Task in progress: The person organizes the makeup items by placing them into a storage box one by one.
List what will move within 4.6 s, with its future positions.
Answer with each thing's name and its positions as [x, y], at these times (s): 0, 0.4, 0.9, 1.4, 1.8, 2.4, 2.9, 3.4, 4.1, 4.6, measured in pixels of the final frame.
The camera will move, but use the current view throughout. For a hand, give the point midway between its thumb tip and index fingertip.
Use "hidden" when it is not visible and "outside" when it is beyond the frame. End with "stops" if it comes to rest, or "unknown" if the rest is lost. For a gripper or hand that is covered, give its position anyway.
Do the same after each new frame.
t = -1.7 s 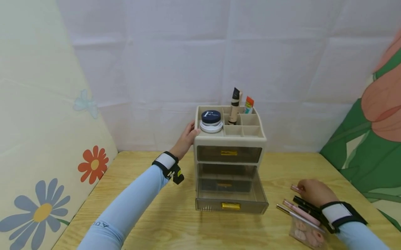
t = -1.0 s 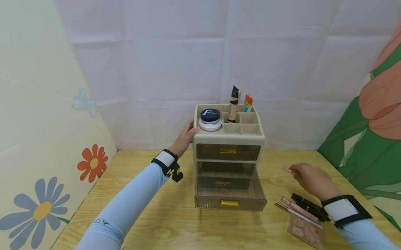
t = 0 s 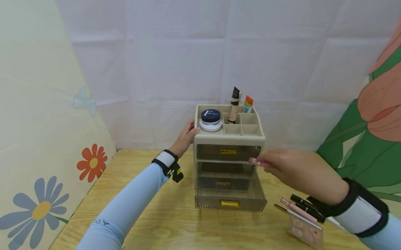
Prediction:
slim pink cosmetic pen: [262, 164] [237, 169] [230, 183] [226, 191] [226, 195] [226, 196] [227, 204] stops
right hand: [268, 166] [242, 173] [233, 185] [230, 193] [229, 194] [231, 196] [234, 189] [260, 179] [299, 190] [310, 197]

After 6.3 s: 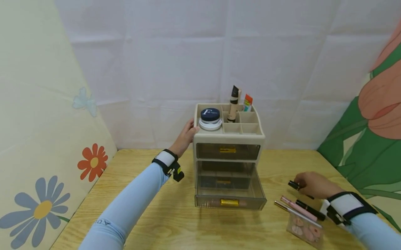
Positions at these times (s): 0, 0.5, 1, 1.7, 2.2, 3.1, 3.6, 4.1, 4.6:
slim black lipstick with gold band: [301, 190] [288, 172] [261, 169] [228, 178] [225, 186] [226, 192] stops
right hand: [305, 189] [294, 176] [266, 173] [235, 181] [233, 187] [233, 192] [235, 182] [265, 170] [297, 179]

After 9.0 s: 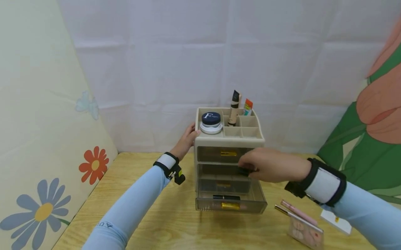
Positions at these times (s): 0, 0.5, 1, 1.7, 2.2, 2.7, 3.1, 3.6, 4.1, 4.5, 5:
thick black cosmetic tube: [247, 169] [231, 177] [228, 184] [226, 189] [227, 191] stops
right hand: [252, 174] [236, 178] [231, 185] [228, 190] [230, 192] [231, 190] [240, 176] [274, 170] [299, 182] [304, 194] [305, 203]

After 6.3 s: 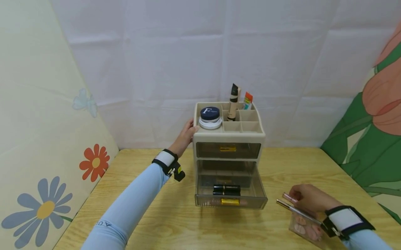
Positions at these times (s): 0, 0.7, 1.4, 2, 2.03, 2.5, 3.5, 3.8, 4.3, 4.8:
pink mascara tube with metallic cap: [300, 205] [300, 189] [280, 171] [244, 171] [242, 170] [228, 177] [225, 183] stops
right hand: [302, 203] [301, 188] [282, 174] [246, 174] [244, 174] [231, 178] [229, 184] [230, 183] [231, 178] [249, 174]

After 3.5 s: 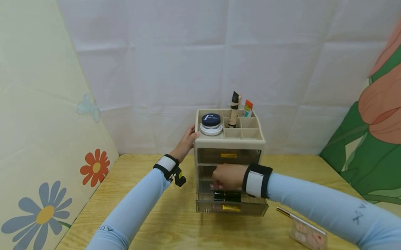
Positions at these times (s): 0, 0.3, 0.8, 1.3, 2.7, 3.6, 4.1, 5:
thin metallic makeup pencil: [301, 221] [301, 221] [301, 221] [301, 221] [301, 221] [301, 219] [299, 217] [281, 175]
right hand: [229, 189] [230, 189] [232, 184] [249, 179] [293, 208] [293, 213] [289, 209] [275, 173]

